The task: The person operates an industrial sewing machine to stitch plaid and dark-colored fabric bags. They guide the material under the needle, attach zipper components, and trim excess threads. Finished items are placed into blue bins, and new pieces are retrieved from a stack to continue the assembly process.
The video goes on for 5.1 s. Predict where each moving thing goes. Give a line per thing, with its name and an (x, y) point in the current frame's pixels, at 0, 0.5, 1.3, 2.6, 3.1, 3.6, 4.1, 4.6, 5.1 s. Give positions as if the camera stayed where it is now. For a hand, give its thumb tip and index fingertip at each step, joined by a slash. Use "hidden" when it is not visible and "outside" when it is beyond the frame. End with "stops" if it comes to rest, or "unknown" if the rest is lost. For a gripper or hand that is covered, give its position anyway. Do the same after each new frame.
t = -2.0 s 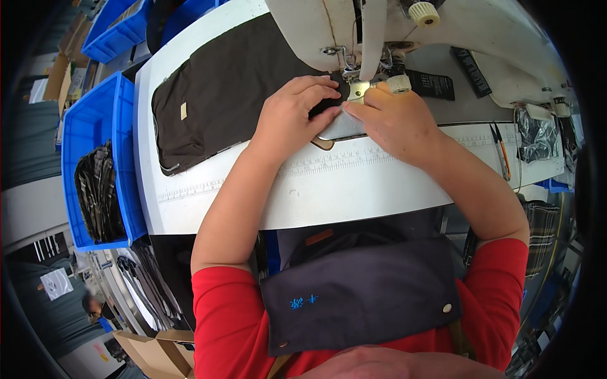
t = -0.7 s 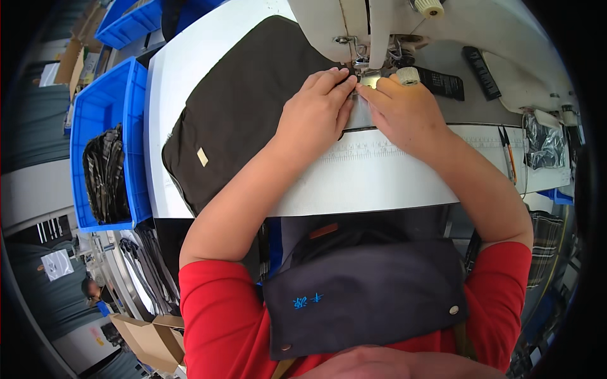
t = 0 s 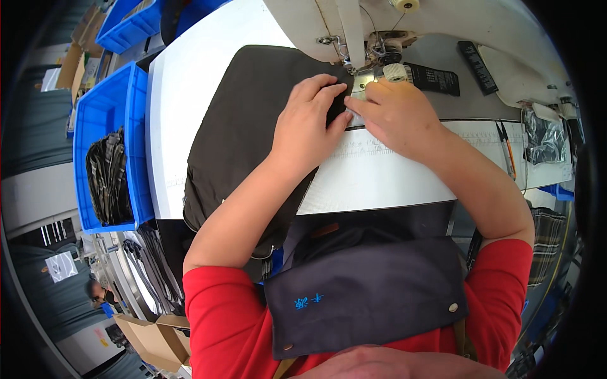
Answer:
dark fabric bag panel with zipper: (254, 140) (258, 140) (281, 151) (285, 180) (285, 175) (291, 171) (295, 157) (297, 146) (294, 128)
left hand: (342, 112)/(342, 87) (335, 102)/(343, 91) (341, 108)/(354, 83) (228, 234)/(228, 219) (310, 204)/(321, 185) (342, 200)/(358, 180) (347, 170)/(360, 146) (346, 137)/(355, 116) (339, 100)/(347, 85)
right hand: (367, 118)/(353, 103) (367, 123)/(352, 109) (376, 121)/(362, 103) (336, 226)/(339, 232) (332, 224)/(353, 239) (347, 247)/(363, 253) (356, 234)/(370, 239) (363, 225)/(378, 231) (369, 216)/(377, 222)

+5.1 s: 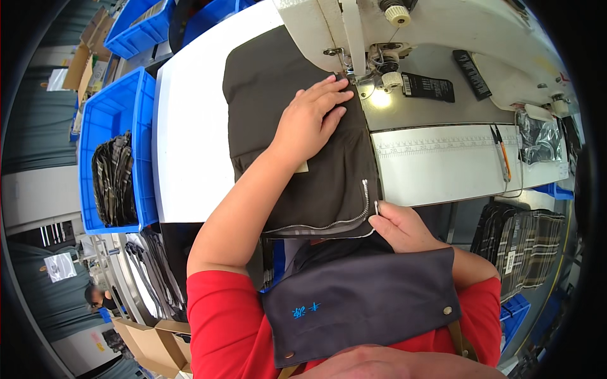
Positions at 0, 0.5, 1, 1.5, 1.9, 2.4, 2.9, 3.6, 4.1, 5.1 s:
dark fabric bag panel with zipper: (299, 135) (295, 118) (294, 109) (293, 113) (293, 115) (289, 100) (291, 87) (291, 85) (287, 73) (286, 64)
left hand: (340, 109)/(348, 94) (338, 97)/(348, 88) (335, 89)/(335, 82) (336, 108)/(344, 97) (340, 116)/(349, 103) (336, 104)/(348, 90) (352, 130)/(343, 93) (346, 144)/(354, 126) (343, 124)/(352, 108) (337, 108)/(347, 99)
right hand: (370, 218)/(378, 224) (379, 162)/(374, 142) (374, 155)/(369, 131) (370, 165)/(371, 147) (373, 164)/(372, 146) (368, 155)/(367, 132) (367, 151)/(365, 129) (367, 165)/(367, 149) (365, 163)/(359, 139) (357, 126)/(360, 125)

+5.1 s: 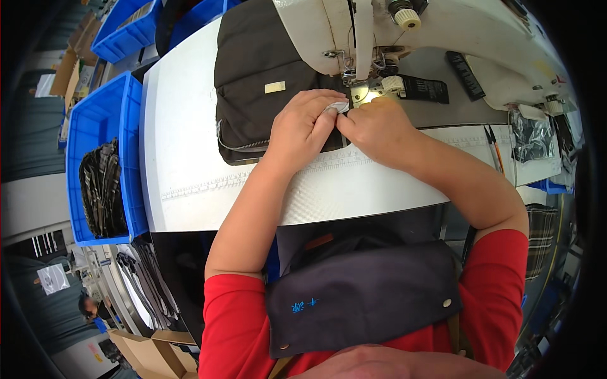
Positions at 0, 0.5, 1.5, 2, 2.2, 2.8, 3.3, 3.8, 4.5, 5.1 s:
dark fabric bag panel with zipper: (277, 66) (276, 68) (274, 63) (274, 64) (274, 64) (274, 66) (273, 66) (265, 59) stops
left hand: (330, 111)/(341, 102) (341, 121)/(348, 104) (340, 108)/(343, 104) (335, 129)/(344, 118) (336, 129)/(346, 118) (335, 136)/(346, 121) (332, 121)/(346, 107) (329, 105)/(342, 89) (332, 118)/(338, 106) (334, 117)/(338, 110)
right hand: (351, 130)/(353, 128) (365, 138)/(360, 129) (355, 104)/(355, 101) (365, 142)/(364, 136) (366, 144)/(363, 137) (363, 143)/(360, 136) (366, 149)/(362, 141) (365, 130)/(359, 120) (364, 135)/(351, 123) (364, 135)/(354, 125)

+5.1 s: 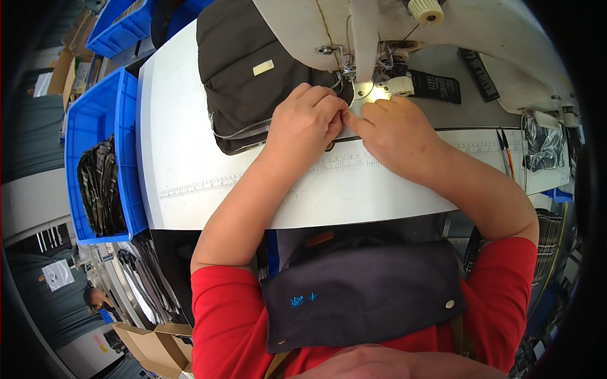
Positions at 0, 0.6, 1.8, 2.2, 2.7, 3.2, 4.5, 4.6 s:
dark fabric bag panel with zipper: (256, 52) (254, 55) (242, 93) (241, 93) (251, 141) (251, 138) (257, 131) (256, 131)
left hand: (336, 113)/(340, 106) (315, 117)/(341, 107) (328, 109)/(346, 88) (330, 102)/(344, 83) (350, 140)/(346, 99) (337, 128)/(345, 105) (338, 140)/(355, 123) (333, 146)/(354, 130)
right hand: (368, 134)/(357, 122) (371, 129)/(359, 110) (375, 117)/(363, 98) (375, 119)/(363, 97) (371, 136)/(355, 120) (372, 136)/(358, 125) (375, 161)/(364, 150) (376, 164)/(364, 154)

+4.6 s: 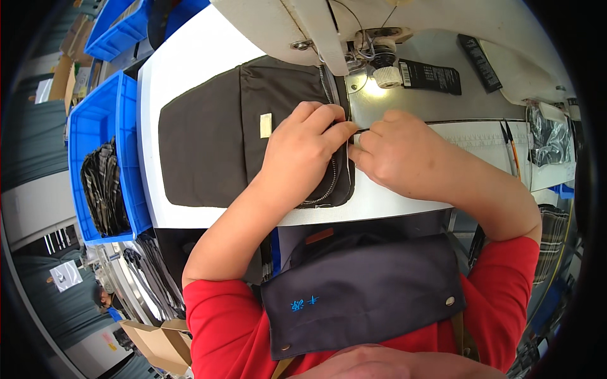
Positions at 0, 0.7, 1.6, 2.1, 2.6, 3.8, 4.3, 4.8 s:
dark fabric bag panel with zipper: (250, 129) (252, 130) (247, 108) (246, 102) (245, 89) (243, 87) (243, 89) (240, 86)
left hand: (329, 142)/(350, 125) (341, 136)/(350, 124) (344, 117)/(346, 100) (349, 134)/(346, 98) (336, 109)/(344, 93) (330, 117)/(338, 107) (326, 127)/(340, 110) (318, 119)/(340, 100)
right hand: (374, 159)/(362, 149) (380, 157)/(375, 150) (376, 133)/(369, 123) (374, 134)/(366, 119) (371, 135)/(354, 119) (361, 137)/(352, 124) (365, 134)/(363, 123) (369, 130)/(357, 108)

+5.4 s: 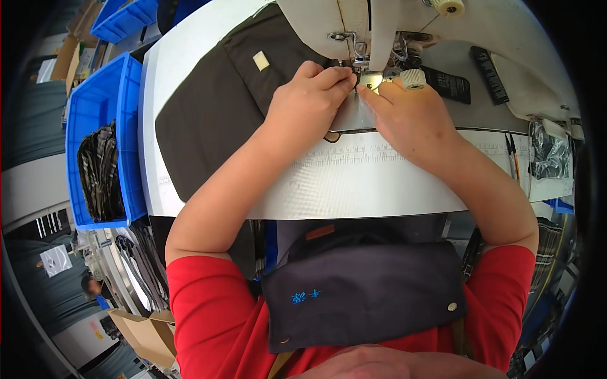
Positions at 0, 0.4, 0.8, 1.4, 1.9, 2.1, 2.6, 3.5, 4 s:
dark fabric bag panel with zipper: (245, 93) (244, 113) (243, 114) (262, 144) (270, 145) (271, 146) (274, 147) (288, 154) (292, 157)
left hand: (329, 97)/(352, 79) (340, 97)/(353, 76) (342, 94)/(351, 76) (345, 101)/(347, 86) (343, 94)/(343, 85) (348, 96)/(348, 88) (343, 105)/(357, 92) (340, 106)/(358, 88) (348, 107)/(361, 87)
right hand: (382, 115)/(366, 91) (382, 114)/(366, 91) (383, 112)/(367, 91) (376, 114)/(361, 98) (372, 126)/(362, 114) (373, 127)/(364, 115) (376, 138)/(356, 122) (387, 123)/(373, 109) (387, 99)/(375, 88)

